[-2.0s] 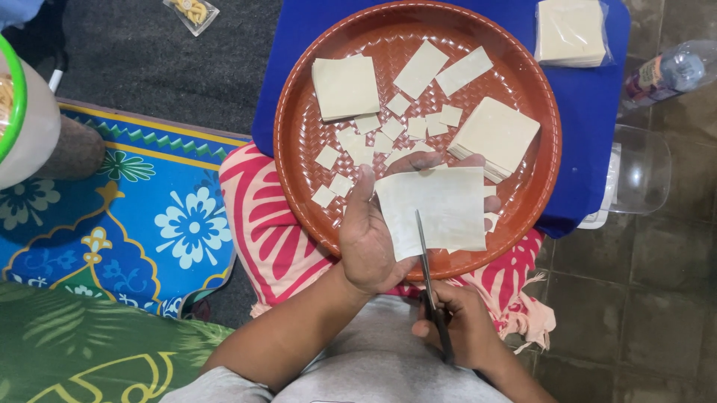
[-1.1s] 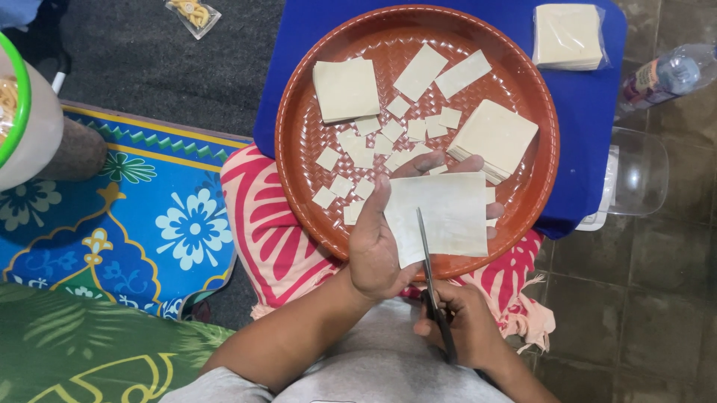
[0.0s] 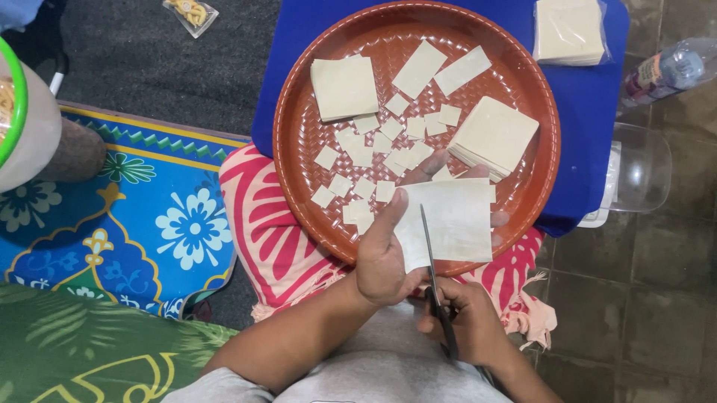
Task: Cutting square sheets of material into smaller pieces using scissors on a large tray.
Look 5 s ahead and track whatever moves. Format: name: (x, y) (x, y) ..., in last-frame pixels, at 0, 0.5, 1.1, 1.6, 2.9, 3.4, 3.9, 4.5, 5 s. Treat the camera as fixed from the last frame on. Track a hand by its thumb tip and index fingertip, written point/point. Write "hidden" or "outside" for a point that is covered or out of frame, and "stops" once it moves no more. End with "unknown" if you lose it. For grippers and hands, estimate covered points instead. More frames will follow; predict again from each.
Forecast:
black-handled scissors: (435, 289) (439, 284) (440, 284) (443, 283) (442, 277) (442, 278) (434, 270) (458, 301) (459, 303)
cream dough wrapper sheets: (444, 222) (452, 225) (455, 224) (457, 227) (449, 226) (449, 228) (431, 209) (406, 181) (406, 183)
left hand: (406, 198)/(449, 151) (416, 200)/(435, 144) (420, 201)/(446, 145) (419, 206)/(450, 163) (388, 189)/(465, 182) (387, 191)/(462, 184) (379, 177)/(446, 161) (358, 153)/(410, 122) (353, 151)/(411, 128)
right hand: (413, 327)/(427, 318) (417, 326)/(423, 312) (421, 324)/(430, 314) (424, 323)/(421, 300) (426, 312)/(416, 297) (426, 312)/(437, 315) (423, 293)/(427, 303) (449, 339)/(463, 334) (446, 346)/(466, 338)

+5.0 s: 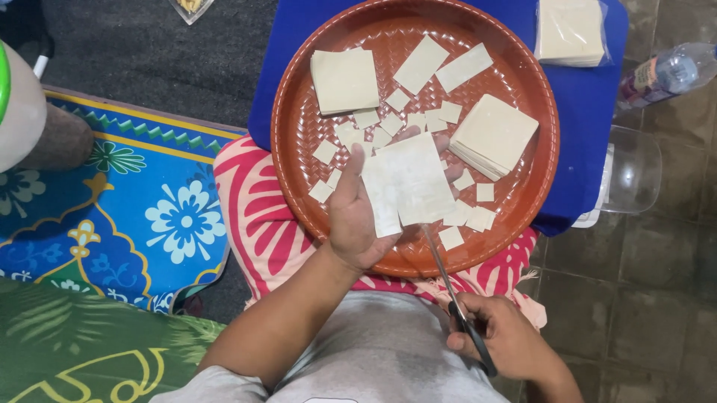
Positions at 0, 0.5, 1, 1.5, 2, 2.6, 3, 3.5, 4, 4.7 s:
black-handled scissors: (455, 302) (498, 266) (444, 259) (464, 240) (478, 235) (484, 241) (498, 241) (503, 240) (507, 239) (521, 248)
cream dough wrapper sheets: (407, 181) (417, 191) (424, 191) (434, 191) (434, 196) (432, 205) (443, 209) (445, 206) (453, 210) (456, 215)
left hand: (355, 147)/(413, 125) (369, 170)/(416, 145) (382, 174)/(426, 163) (387, 159)/(430, 156) (380, 172)/(432, 147) (391, 186)/(432, 157) (404, 191)/(451, 175) (408, 186)/(445, 171) (417, 182)/(452, 154) (435, 203)/(467, 170)
right hand: (443, 345)/(461, 337) (428, 281)/(450, 261) (414, 261)/(432, 251) (430, 240)/(455, 231) (428, 243)/(450, 243) (436, 257)/(455, 245) (446, 258)/(463, 250) (448, 257)/(465, 250) (453, 255)/(465, 256) (466, 257)/(485, 256)

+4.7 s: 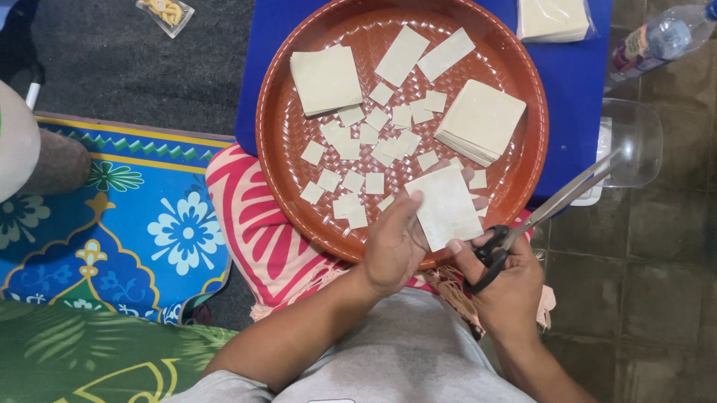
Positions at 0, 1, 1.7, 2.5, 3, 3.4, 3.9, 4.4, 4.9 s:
black-handled scissors: (512, 235) (505, 242) (515, 238) (501, 236) (459, 286) (453, 286) (456, 286) stops
cream dough wrapper sheets: (444, 207) (437, 200) (442, 203) (425, 195) (395, 169) (412, 179) (417, 182) stops
left hand: (420, 197)/(451, 162) (412, 190)/(434, 177) (416, 191)/(453, 168) (419, 191)/(428, 159) (388, 174)/(391, 127) (406, 187)/(421, 143) (412, 191)/(421, 143) (415, 193)/(425, 146) (416, 200)/(426, 144)
right hand: (458, 249)/(477, 246) (442, 254)/(464, 243) (455, 242)/(468, 243) (447, 264)/(459, 252) (445, 330)/(458, 320) (440, 333)/(457, 321) (449, 332)/(459, 322) (443, 326)/(460, 319) (448, 321)/(460, 319)

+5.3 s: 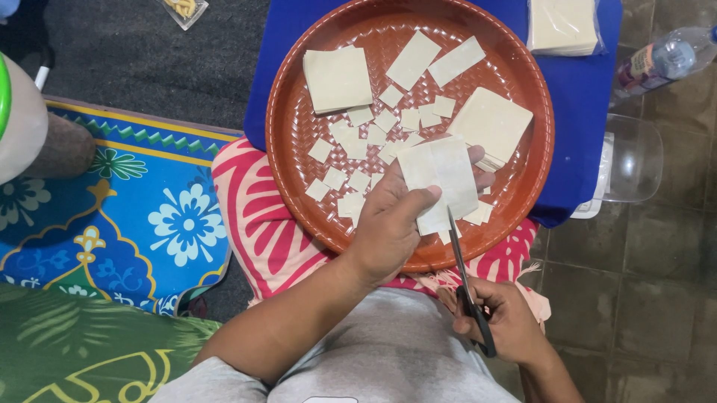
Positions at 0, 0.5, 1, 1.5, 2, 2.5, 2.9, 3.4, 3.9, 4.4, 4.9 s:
black-handled scissors: (465, 284) (467, 284) (467, 282) (469, 281) (469, 278) (471, 278) (472, 278) (471, 276) stops
cream dough wrapper sheets: (439, 185) (446, 191) (449, 193) (455, 198) (458, 201) (460, 204) (466, 209) (467, 211) (469, 217) (470, 218) (472, 224)
left hand: (433, 198)/(445, 141) (439, 207)/(455, 146) (444, 208)/(462, 151) (449, 211)/(471, 156) (451, 214)/(471, 163) (454, 215)/(480, 165) (447, 204)/(475, 192) (452, 205)/(481, 185) (452, 210)/(482, 197) (456, 211)/(492, 192) (460, 217)/(498, 197)
right hand: (452, 327)/(466, 321) (452, 324)/(465, 318) (450, 322)/(466, 319) (451, 319)/(465, 316) (448, 319)/(464, 316) (452, 322)/(464, 315) (454, 321)/(464, 312) (452, 318)/(465, 312) stops

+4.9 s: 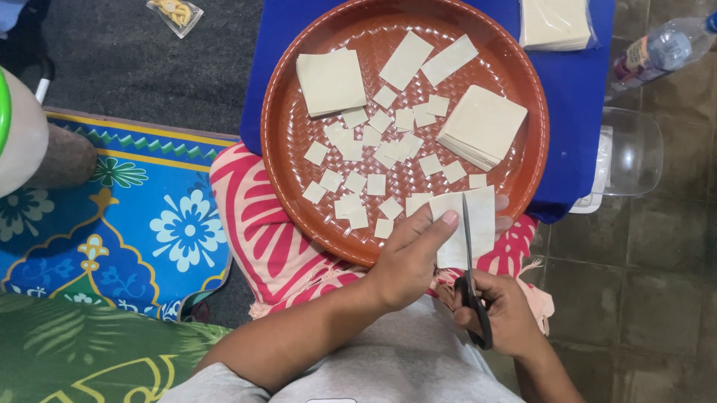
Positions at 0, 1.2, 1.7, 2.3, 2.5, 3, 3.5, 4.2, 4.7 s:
black-handled scissors: (470, 274) (473, 288) (514, 250) (519, 240) (472, 262) (435, 299) (436, 294) (425, 294) (474, 270)
cream dough wrapper sheets: (464, 226) (418, 196) (426, 212) (430, 212) (426, 217) (430, 220) (430, 216) stops
left hand: (451, 219)/(489, 198) (406, 190)/(424, 168) (414, 204)/(442, 200) (424, 205)/(433, 190) (416, 198)/(451, 193) (406, 187)/(450, 186) (407, 186)/(446, 184) (391, 180)/(441, 184) (391, 177)/(441, 186)
right hand: (451, 317)/(461, 311) (455, 325)/(470, 318) (454, 259)/(479, 252) (450, 231)/(482, 228) (443, 247)/(460, 240) (436, 279)/(439, 261) (458, 265)/(452, 258) (437, 268)/(440, 258) (438, 255)/(464, 249)

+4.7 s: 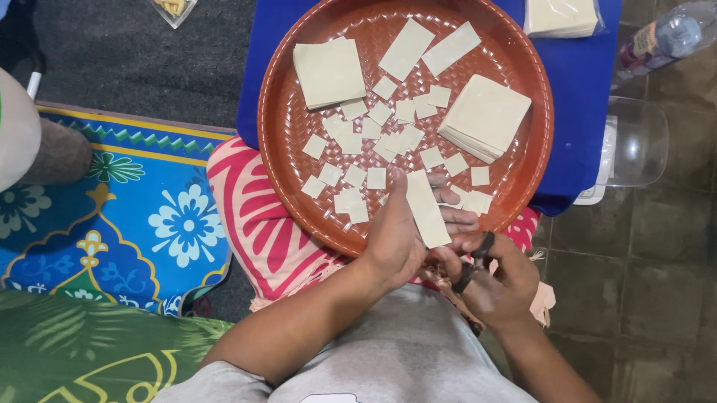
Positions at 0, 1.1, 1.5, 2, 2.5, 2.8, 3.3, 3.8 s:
black-handled scissors: (475, 264) (526, 284) (519, 289) (501, 289) (503, 283) (505, 281) (526, 255) (587, 213)
cream dough wrapper sheets: (427, 208) (445, 256) (446, 256) (443, 257) (443, 255) (443, 254) (449, 249) (464, 236)
left hand: (390, 170)/(441, 179) (450, 263)/(440, 266) (449, 261)/(444, 263) (432, 266)/(435, 262) (431, 262)/(432, 258) (434, 260)/(430, 256) (432, 262)/(439, 261) (438, 240)/(467, 230)
right hand: (439, 249)/(465, 243) (458, 258)/(483, 251) (462, 257)/(481, 253) (450, 260)/(470, 255) (445, 257)/(468, 250) (444, 255)/(467, 249) (464, 256)/(486, 248) (507, 231)/(529, 226)

